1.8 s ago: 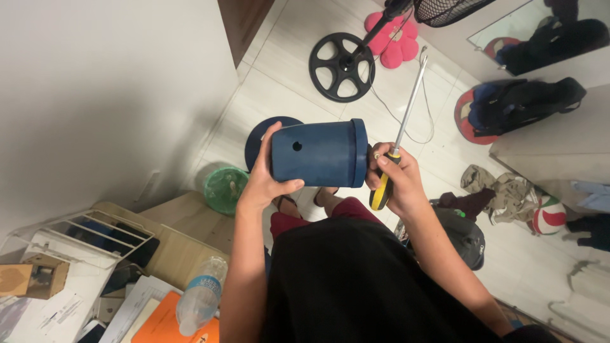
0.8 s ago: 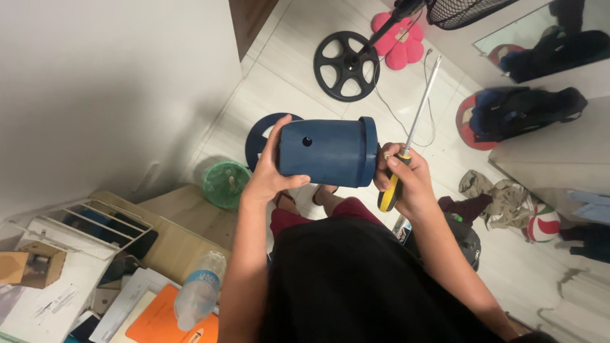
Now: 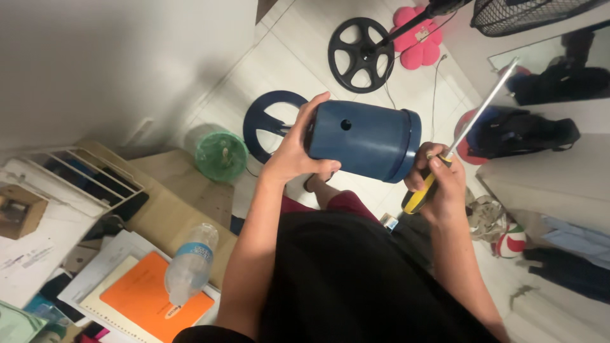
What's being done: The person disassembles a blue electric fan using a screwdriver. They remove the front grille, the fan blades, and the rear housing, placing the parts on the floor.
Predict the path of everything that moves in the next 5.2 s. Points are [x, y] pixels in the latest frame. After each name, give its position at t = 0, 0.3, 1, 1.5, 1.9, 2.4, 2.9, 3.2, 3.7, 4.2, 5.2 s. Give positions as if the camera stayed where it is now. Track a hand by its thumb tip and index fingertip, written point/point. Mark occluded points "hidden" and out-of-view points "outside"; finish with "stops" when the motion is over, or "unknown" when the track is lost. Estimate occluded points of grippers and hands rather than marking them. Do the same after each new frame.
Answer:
yellow and black screwdriver: [445, 157] [445, 160] [448, 165] [459, 144] [452, 143] [440, 143] [454, 153] [428, 162] [408, 166] [400, 155] [413, 160]
blue fan motor housing on stand: [364, 141] [358, 143] [360, 138] [365, 137] [380, 143] [375, 147] [357, 149] [347, 152] [346, 150] [341, 138] [283, 143]
left hand: [336, 168]/[329, 95] [341, 169]/[334, 94] [345, 164]/[343, 83] [342, 162]/[345, 85] [342, 167]/[361, 91] [333, 165]/[361, 99] [320, 151]/[326, 99] [313, 144]/[321, 99] [309, 129]/[320, 98] [309, 105]/[322, 91] [230, 86]/[260, 95]
right hand: [435, 160]/[432, 157] [436, 164]/[432, 158] [440, 164]/[435, 157] [454, 136]/[451, 134] [445, 135]/[422, 125] [430, 136]/[408, 127] [448, 150]/[438, 153] [414, 160]/[404, 163] [388, 169]/[386, 170] [381, 160]/[381, 159] [399, 157]/[394, 160]

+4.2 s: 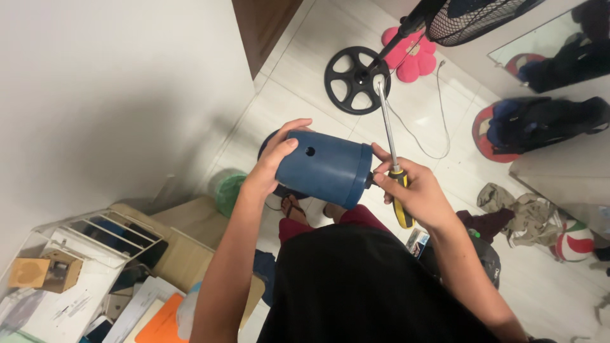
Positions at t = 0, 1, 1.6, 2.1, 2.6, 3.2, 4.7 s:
yellow and black screwdriver: [396, 170] [414, 170] [411, 216] [424, 194] [442, 217] [424, 245] [386, 255]
blue fan motor housing on stand: [323, 168] [290, 172] [120, 212] hidden hidden hidden hidden
left hand: [296, 139]/[310, 122] [231, 133]/[261, 133] [243, 227]/[241, 232] [370, 149]/[366, 154] [439, 205]/[435, 206] [441, 233]/[433, 234] [378, 269]/[379, 261]
right hand: [377, 177]/[378, 176] [398, 170]/[394, 174] [399, 206]/[393, 207] [420, 183]/[412, 183] [447, 211]/[438, 209] [432, 248]/[430, 239] [333, 272]/[331, 274]

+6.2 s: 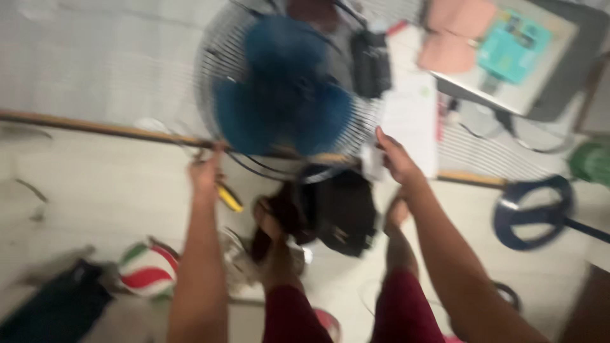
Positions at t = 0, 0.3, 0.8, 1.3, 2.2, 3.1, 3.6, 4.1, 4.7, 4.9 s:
yellow and black screwdriver: [214, 183] [243, 169] [200, 255] [178, 211] [176, 169] [171, 300] [222, 260] [215, 243] [188, 242] [195, 225]
wire fan grille with blue blades: [284, 91] [325, 100] [235, 179] [231, 138] [234, 94] [196, 130] stops
small dark blue fan blade cap: hidden hidden hidden hidden [65, 206] [65, 206] [65, 206] [94, 330] [132, 286] [127, 276]
left hand: [219, 151]/[212, 151] [250, 143]/[247, 140] [204, 239]/[195, 223] [186, 198]/[177, 184] [152, 110]/[156, 113] [141, 291]/[170, 268] [155, 308]/[165, 308] [116, 301]/[113, 325] [154, 266]/[165, 265] [158, 256]/[158, 260]
right hand: [379, 140]/[373, 139] [389, 135]/[390, 135] [324, 213]/[330, 215] [315, 153]/[321, 158] [328, 114]/[333, 111] [176, 328]/[185, 312] [213, 272]/[225, 262] [223, 255]/[234, 243] [186, 256]/[188, 245] [192, 244]/[199, 232]

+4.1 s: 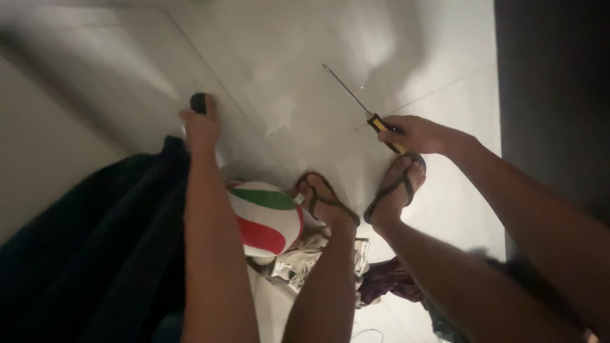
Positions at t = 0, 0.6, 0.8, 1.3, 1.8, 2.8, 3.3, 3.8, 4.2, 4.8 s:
yellow and black screwdriver: [373, 119] [323, 101] [332, 92] [350, 47] [365, 85] [368, 209] [346, 259] outside outside outside
small dark blue fan blade cap: [198, 102] [283, 91] [276, 79] outside outside [418, 136] [434, 241] outside outside outside
left hand: [209, 97]/[181, 115] [282, 94]/[279, 104] [282, 89]/[267, 95] outside outside [424, 130]/[403, 127] [427, 218]/[407, 210] [445, 334]/[418, 338] outside outside
right hand: [379, 134]/[383, 134] [314, 110]/[317, 103] [318, 105]/[325, 102] [338, 50]/[344, 54] [348, 81]/[344, 83] [363, 194]/[359, 191] [346, 251]/[344, 244] outside outside outside

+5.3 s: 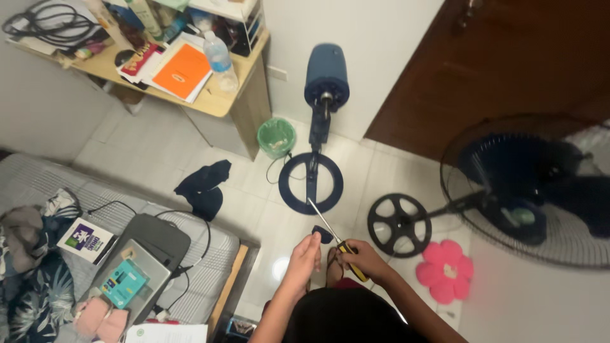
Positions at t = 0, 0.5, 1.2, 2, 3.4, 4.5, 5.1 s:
yellow and black screwdriver: [340, 244] [353, 214] [336, 205] [331, 206] [331, 205] [328, 198] [319, 197]
small dark blue fan blade cap: [322, 234] [341, 200] [323, 194] [318, 195] [308, 192] [290, 190] [289, 199]
left hand: [316, 234]/[320, 250] [334, 197]/[341, 213] [317, 193]/[323, 209] [310, 192]/[318, 206] [297, 190]/[306, 209] [278, 190]/[304, 191] [275, 202]/[303, 198]
right hand: [342, 257]/[336, 255] [358, 227]/[354, 227] [341, 220]/[339, 219] [332, 220]/[334, 220] [330, 219]/[332, 219] [326, 202]/[325, 209] [312, 214]/[314, 210]

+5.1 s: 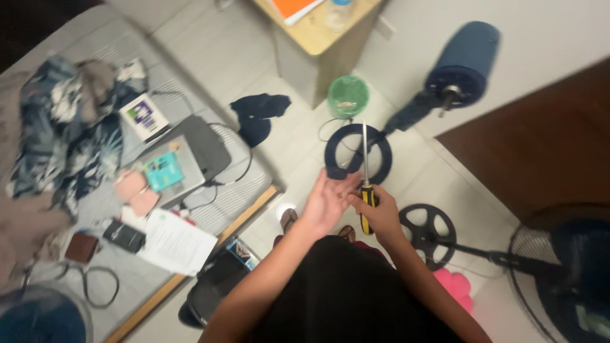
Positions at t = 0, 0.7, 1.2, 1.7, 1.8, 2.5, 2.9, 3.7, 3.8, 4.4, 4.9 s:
yellow and black screwdriver: [367, 186] [378, 196] [387, 215] [384, 214] [383, 214] [385, 212] [385, 215] [384, 222] stops
small dark blue fan blade cap: [336, 172] [307, 177] [296, 177] [313, 180] [314, 182] [314, 181] [310, 175] [310, 161] [311, 160] [316, 160] [318, 160]
left hand: [322, 169]/[351, 178] [292, 175]/[330, 178] [281, 175]/[312, 183] [298, 174]/[335, 186] [298, 175]/[338, 183] [299, 175]/[340, 180] [294, 170]/[335, 174] [296, 158]/[326, 166] [297, 156]/[326, 164] [301, 156]/[328, 162] [304, 160]/[321, 170]
right hand: [352, 198]/[355, 195] [377, 209]/[372, 191] [398, 231]/[380, 209] [391, 229]/[376, 211] [388, 229]/[372, 210] [391, 228]/[376, 210] [395, 233]/[381, 214] [390, 239]/[378, 220] stops

